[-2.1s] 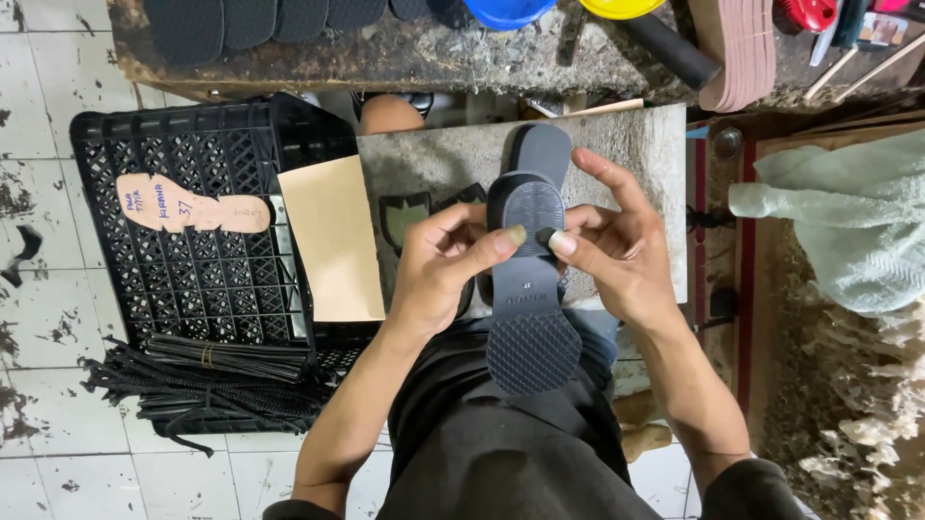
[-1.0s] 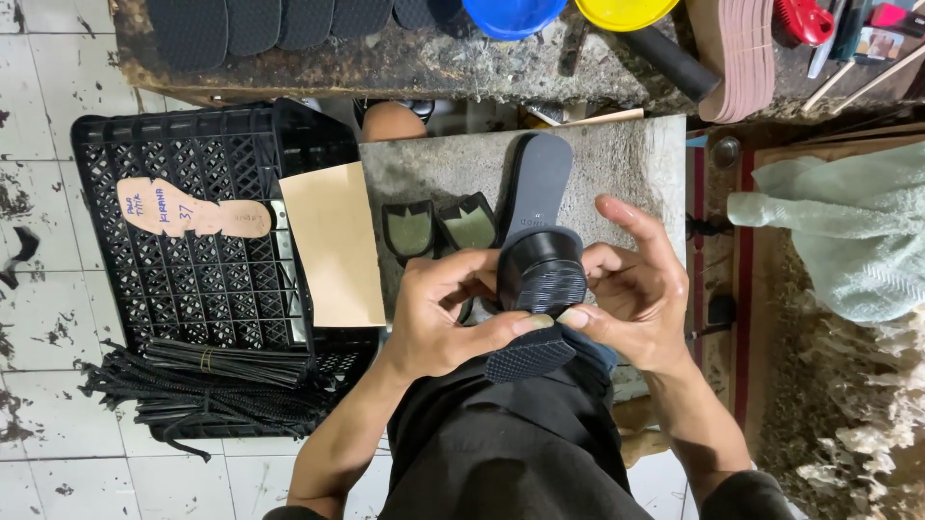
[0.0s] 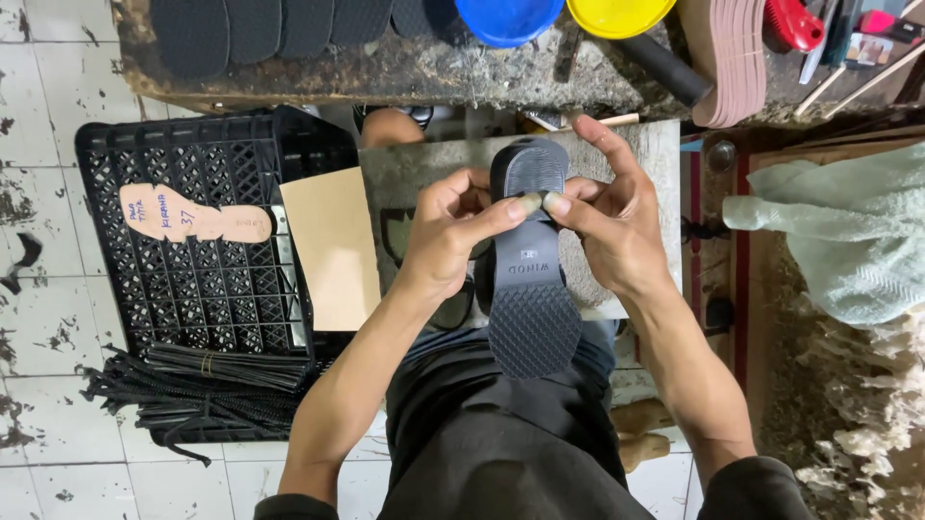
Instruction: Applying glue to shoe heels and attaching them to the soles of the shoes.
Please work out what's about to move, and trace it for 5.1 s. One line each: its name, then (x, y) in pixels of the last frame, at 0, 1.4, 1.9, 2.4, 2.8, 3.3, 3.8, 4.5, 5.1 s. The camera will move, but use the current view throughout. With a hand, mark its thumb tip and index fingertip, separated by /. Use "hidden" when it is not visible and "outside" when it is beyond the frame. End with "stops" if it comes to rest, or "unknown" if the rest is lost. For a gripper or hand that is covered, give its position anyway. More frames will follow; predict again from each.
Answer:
black sole with attached block heel: (530, 260) outside outside outside hidden hidden hidden hidden hidden
black hollow block heel: (465, 221) (465, 221) (465, 221) (465, 221) (465, 221) (465, 221) (465, 263) (497, 230) (508, 266)
left hand: (525, 206)/(511, 189) outside outside outside outside (513, 264)/(488, 181) (490, 317)/(484, 218) (445, 223)/(488, 173) (468, 281)/(481, 231)
right hand: (554, 201)/(583, 123) outside unknown

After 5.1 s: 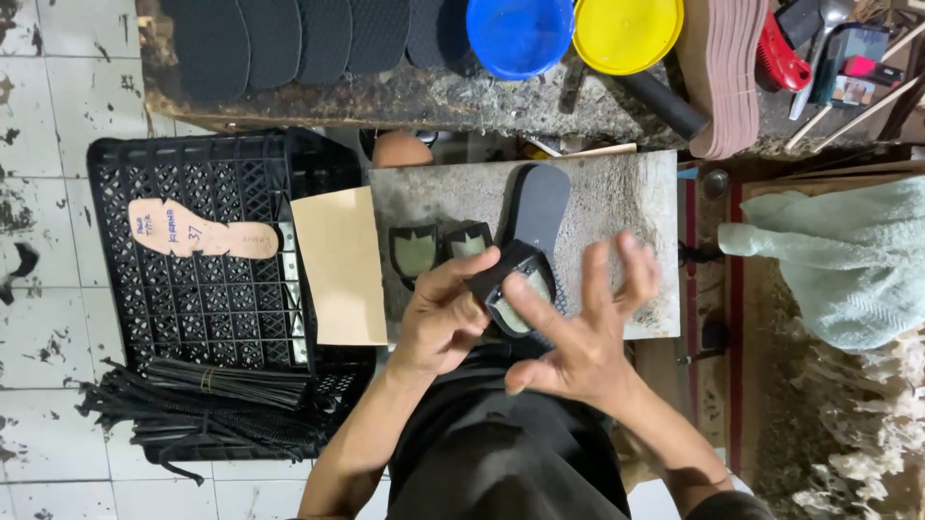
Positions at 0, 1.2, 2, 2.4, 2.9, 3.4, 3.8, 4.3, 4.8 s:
flat black textured sole: (533, 240) (533, 240) (533, 240) (533, 240) (533, 240) (533, 240) (533, 240) (537, 243) (578, 289)
black hollow block heel: (516, 290) (512, 295) (526, 300) (518, 302) (522, 293) (535, 318) (600, 295) (631, 254) (686, 262)
left hand: (479, 305)/(492, 257) (465, 292)/(495, 250) (482, 279)/(516, 248) (472, 280)/(508, 250) (477, 273)/(514, 244) (517, 316)/(529, 245) (521, 245)/(544, 241) (554, 246)/(541, 220) (617, 277)/(603, 270)
right hand: (505, 393)/(503, 285) (522, 422)/(532, 303) (505, 418)/(517, 305) (552, 396)/(554, 303) (521, 431)/(508, 333) (603, 317)/(586, 218) (647, 325)/(622, 183) (686, 275)/(687, 166) (752, 299)/(761, 168)

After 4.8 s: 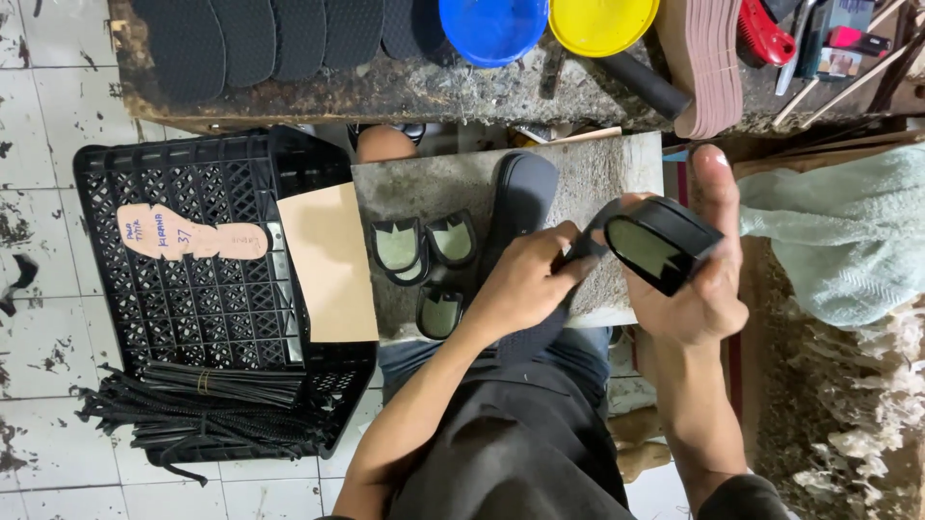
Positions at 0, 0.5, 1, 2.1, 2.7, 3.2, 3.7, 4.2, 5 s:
flat black textured sole: (564, 277) (512, 302) (514, 299) (516, 300) (517, 306) (502, 284) (506, 296) (527, 317) (522, 292)
black hollow block heel: (661, 244) (567, 273) (533, 275) (534, 287) (533, 286) (502, 226) (513, 251) (543, 294) (528, 231)
left hand: (597, 263)/(584, 256) (475, 226)/(508, 203) (479, 263)/(512, 268) (495, 289)/(527, 276) (494, 284)/(525, 272) (465, 233)/(492, 219) (478, 260)/(501, 225) (507, 304)/(529, 269) (494, 236)/(514, 214)
right hand: (721, 277)/(727, 144) (576, 324)/(669, 208) (529, 322)/(629, 259) (536, 332)/(623, 294) (535, 320)/(611, 284) (530, 308)/(573, 196) (536, 305)/(636, 233) (544, 330)/(639, 320) (555, 254)/(585, 172)

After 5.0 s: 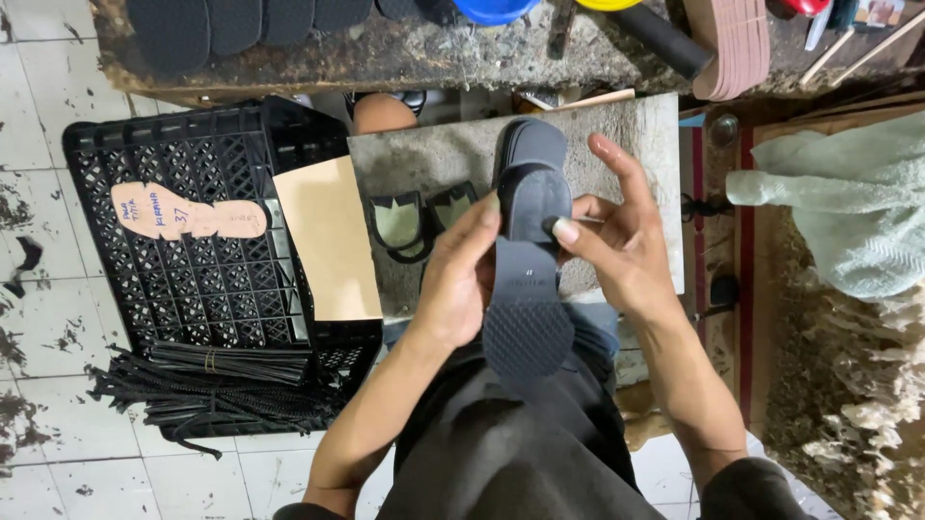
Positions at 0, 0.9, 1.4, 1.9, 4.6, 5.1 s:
flat black textured sole: (528, 274) (526, 277) (521, 277) (526, 297) outside hidden
black hollow block heel: (533, 205) (521, 203) (517, 203) (534, 262) hidden hidden
left hand: (498, 211)/(519, 186) (525, 227)/(513, 210) (520, 228)/(509, 210) (519, 311)/(505, 270) outside outside
right hand: (562, 229)/(595, 139) (548, 227)/(562, 147) (543, 229)/(565, 144) (561, 307)/(623, 179) unknown

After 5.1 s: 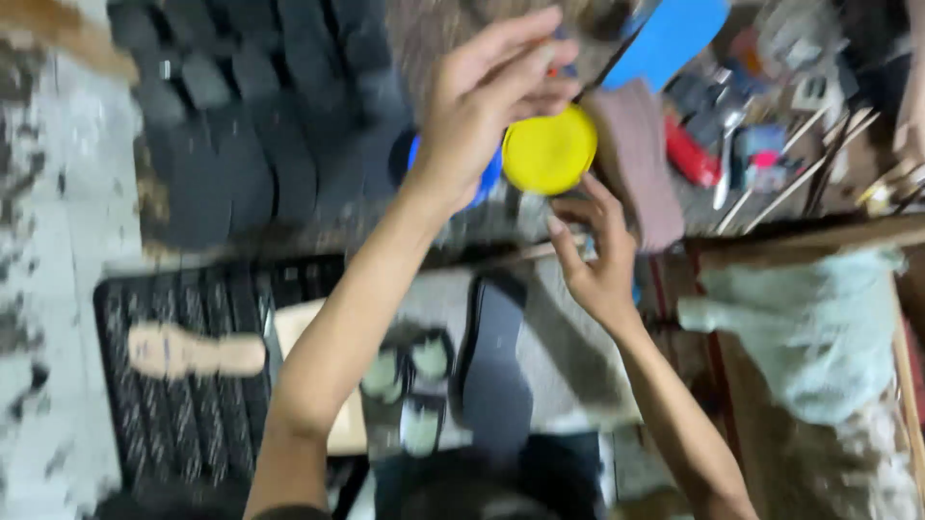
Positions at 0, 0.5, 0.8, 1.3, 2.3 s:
black hollow block heel: (429, 357) (429, 357) (427, 370) (377, 403) (447, 427)
left hand: (547, 50)/(558, 12) (447, 394)/(430, 338) (451, 397)/(427, 337) (397, 424)/(399, 375) (415, 447)/(427, 396)
right hand: (554, 216)/(586, 169) (472, 314)/(480, 273) (439, 260)/(458, 203) (435, 229)/(454, 178) outside/(422, 443)

